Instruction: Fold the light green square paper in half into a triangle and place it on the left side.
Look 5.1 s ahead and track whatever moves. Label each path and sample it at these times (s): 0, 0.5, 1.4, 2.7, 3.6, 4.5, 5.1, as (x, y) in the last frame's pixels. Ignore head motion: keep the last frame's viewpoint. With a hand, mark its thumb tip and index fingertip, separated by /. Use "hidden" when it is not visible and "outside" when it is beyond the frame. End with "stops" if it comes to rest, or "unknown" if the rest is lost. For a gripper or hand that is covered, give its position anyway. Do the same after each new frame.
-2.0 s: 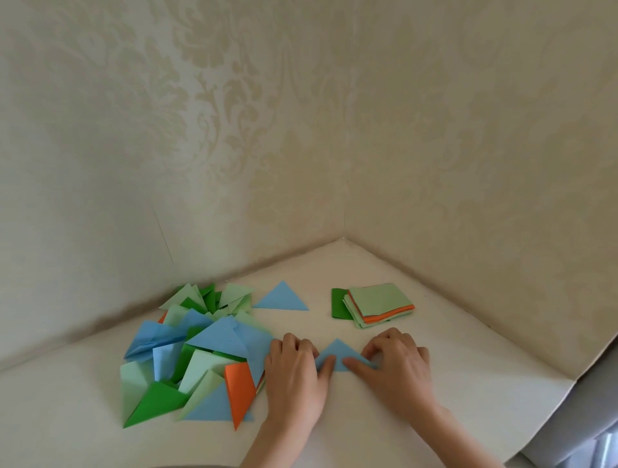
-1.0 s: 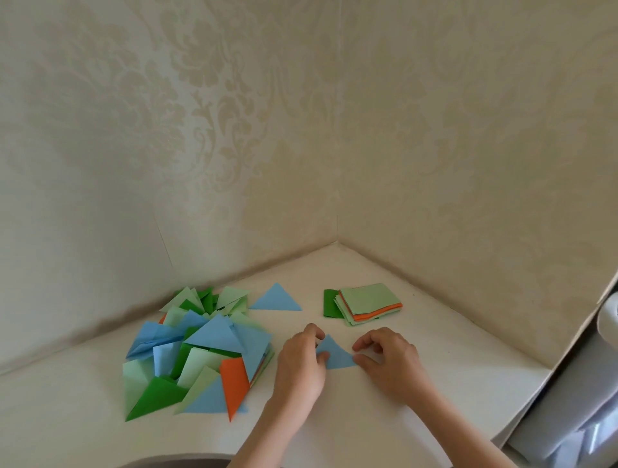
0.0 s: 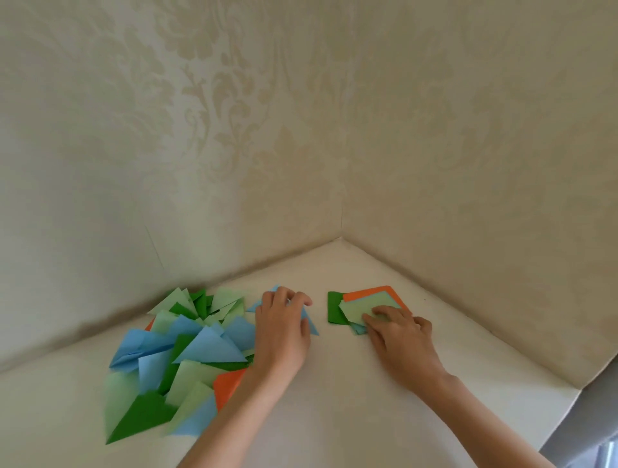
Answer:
blue paper triangle: (305, 322) (292, 319) stops
light green paper: (365, 308) (356, 334) (345, 359) (338, 365) (344, 372) (334, 366) (336, 370)
left hand: (301, 315)/(309, 301) (330, 366)/(334, 336) (332, 372)/(336, 366) (338, 374)/(331, 355) (321, 362)/(334, 359) (333, 381)/(318, 373) (307, 361)/(313, 359)
right hand: (371, 321)/(361, 309) (361, 350)/(364, 352) (344, 370)/(344, 357) (338, 379)/(348, 382) (371, 373)/(351, 356) (334, 365)/(355, 372) (356, 375)/(357, 366)

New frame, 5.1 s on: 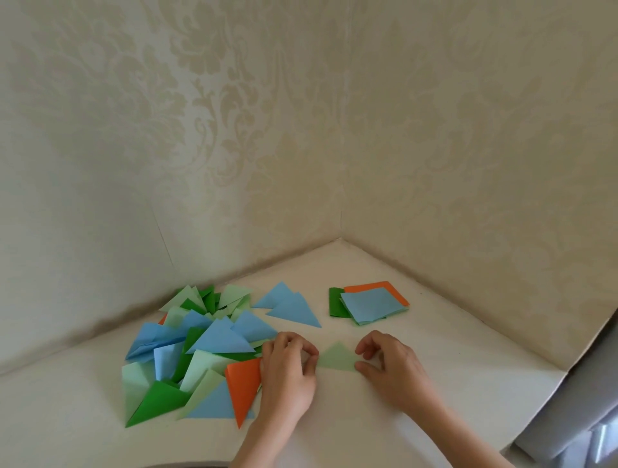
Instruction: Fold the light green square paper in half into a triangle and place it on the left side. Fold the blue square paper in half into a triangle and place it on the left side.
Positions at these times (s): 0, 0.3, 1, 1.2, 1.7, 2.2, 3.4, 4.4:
light green paper: (338, 358) (337, 359) (320, 343) (301, 326) (299, 325) (291, 324) stops
blue paper: (371, 305) (371, 305) (367, 303) (365, 303) (366, 299) (358, 346) (356, 352) (342, 347)
left hand: (311, 351)/(316, 348) (310, 358)/(320, 343) (309, 321)/(310, 319) (290, 304)/(291, 306) (285, 306)/(293, 313) (344, 373)/(350, 358) (335, 361)/(343, 355) (334, 363)/(341, 363)
right hand: (357, 362)/(358, 353) (360, 364)/(358, 359) (365, 327)/(367, 312) (354, 319)/(361, 300) (369, 314)/(369, 318) (353, 374)/(356, 374) (356, 371)/(355, 354) (357, 374)/(353, 369)

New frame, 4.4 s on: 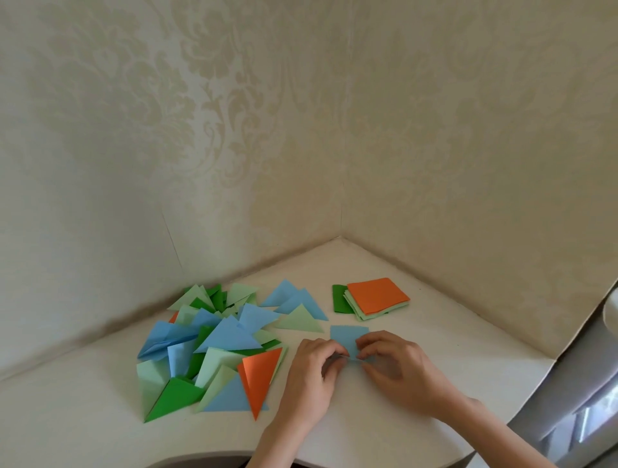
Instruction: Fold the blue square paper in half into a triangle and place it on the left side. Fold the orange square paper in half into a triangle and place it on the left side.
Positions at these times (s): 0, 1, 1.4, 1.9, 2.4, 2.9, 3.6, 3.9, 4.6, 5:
blue paper: (349, 342) (354, 349) (354, 349) (358, 353) (342, 353) (339, 354) (347, 356) (340, 347) (307, 323) (301, 322)
orange paper: (378, 295) (378, 295) (378, 295) (378, 295) (378, 295) (378, 295) (378, 295) (378, 295) (378, 291) (366, 302)
left hand: (342, 357)/(349, 356) (343, 362)/(340, 345) (331, 359)/(345, 359) (378, 386)/(359, 375) (329, 359)/(324, 361) (330, 357)/(322, 353) (340, 344)/(333, 332) (321, 332)/(325, 317) (284, 315)/(297, 297) (335, 343)/(344, 319)
right hand: (364, 366)/(359, 361) (355, 360)/(355, 332) (360, 355)/(356, 321) (355, 338)/(358, 330) (351, 347)/(358, 349) (347, 353)/(359, 342) (358, 352)/(363, 350) (373, 323)/(372, 313) (371, 303)/(366, 301) (364, 318)/(362, 319)

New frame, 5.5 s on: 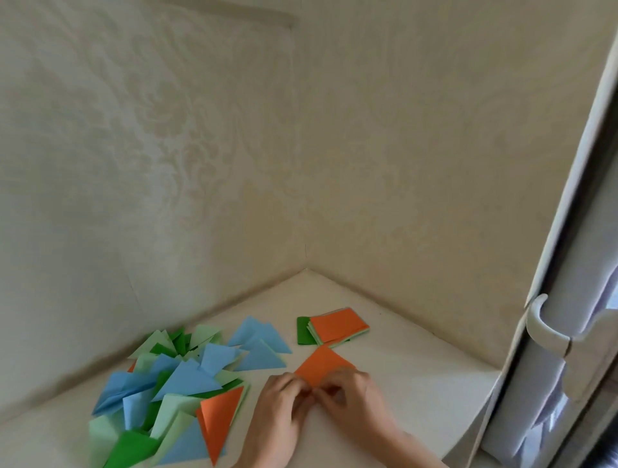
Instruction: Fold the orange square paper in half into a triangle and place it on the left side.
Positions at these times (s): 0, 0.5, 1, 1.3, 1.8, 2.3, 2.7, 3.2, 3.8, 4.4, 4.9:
orange paper: (322, 367) (320, 368) (319, 370) (319, 371) (314, 374) (312, 378) (313, 379) (315, 383) (320, 383) (306, 388) (305, 391)
left hand: (316, 398)/(314, 395) (310, 395)/(312, 397) (314, 400)/(308, 400) (307, 401)/(310, 393) (308, 405)/(318, 381) (313, 390)/(318, 384) (314, 397)/(311, 386) (289, 398)/(309, 402) (323, 417)/(312, 415) (300, 407)/(288, 409) (287, 400)/(285, 396)
right hand: (315, 392)/(320, 394) (309, 390)/(311, 396) (311, 399)/(318, 389) (316, 397)/(318, 384) (310, 391)/(319, 395) (317, 399)/(323, 394) (316, 397)/(334, 399) (325, 394)/(321, 354) (327, 383)/(331, 381) (310, 384)/(326, 387) (320, 385)/(327, 373)

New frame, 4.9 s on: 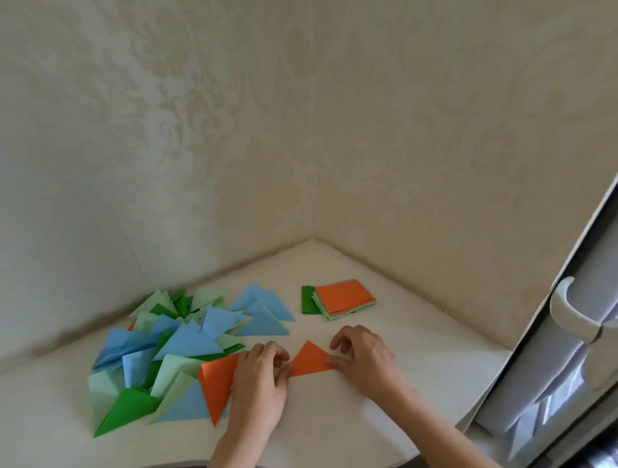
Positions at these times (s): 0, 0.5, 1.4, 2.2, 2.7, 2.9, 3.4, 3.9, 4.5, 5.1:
orange paper: (309, 360) (313, 360) (272, 325) (264, 327) stops
orange paper: (344, 296) (344, 296) (339, 295) (325, 326) (316, 354) (317, 354) (315, 358) (304, 363) (307, 365) (312, 364)
left hand: (290, 367)/(288, 363) (305, 350)/(300, 337) (254, 315)/(258, 302) (301, 346)/(306, 325) (307, 372)/(305, 375) (309, 370)/(306, 369) (296, 370)/(305, 357) (283, 382)/(301, 369) (302, 374)/(291, 373) (297, 367)/(289, 363)
right hand: (324, 355)/(331, 343) (333, 352)/(331, 348) (329, 309)/(337, 316) (326, 346)/(331, 341) (307, 366)/(315, 373) (307, 369)/(315, 371) (321, 366)/(313, 356) (311, 361)/(319, 367) (310, 383)/(320, 381) (316, 374)/(317, 348)

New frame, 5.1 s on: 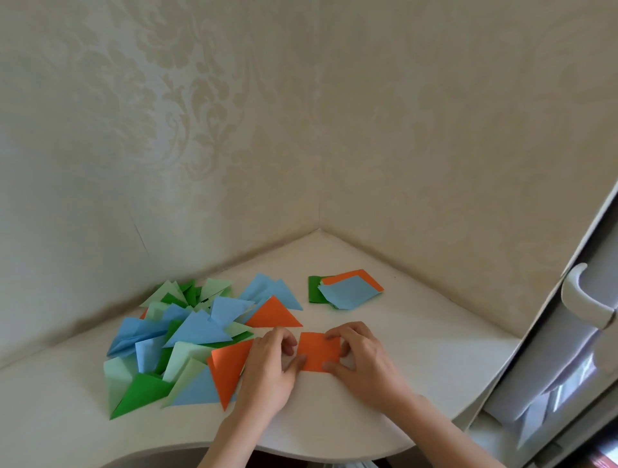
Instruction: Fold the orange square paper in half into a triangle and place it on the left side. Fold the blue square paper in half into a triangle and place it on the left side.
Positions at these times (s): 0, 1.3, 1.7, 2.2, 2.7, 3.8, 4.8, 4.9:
orange paper: (319, 351) (306, 352) (305, 350) (304, 354) (309, 353) (280, 314) (268, 314) (268, 314)
blue paper: (349, 292) (349, 292) (349, 292) (349, 292) (349, 292) (342, 298) (326, 331) (325, 332)
left hand: (304, 355)/(297, 350) (291, 361)/(299, 354) (307, 344)/(300, 336) (283, 358)/(290, 349) (302, 346)/(299, 325) (263, 302)/(272, 304) (317, 353)/(311, 358) (317, 353)/(310, 355)
right hand: (323, 361)/(324, 336) (310, 349)/(317, 345) (305, 344)/(320, 342) (325, 346)/(323, 342) (327, 345)/(323, 343) (346, 315)/(348, 314) (320, 351)/(327, 352) (319, 353)/(329, 350)

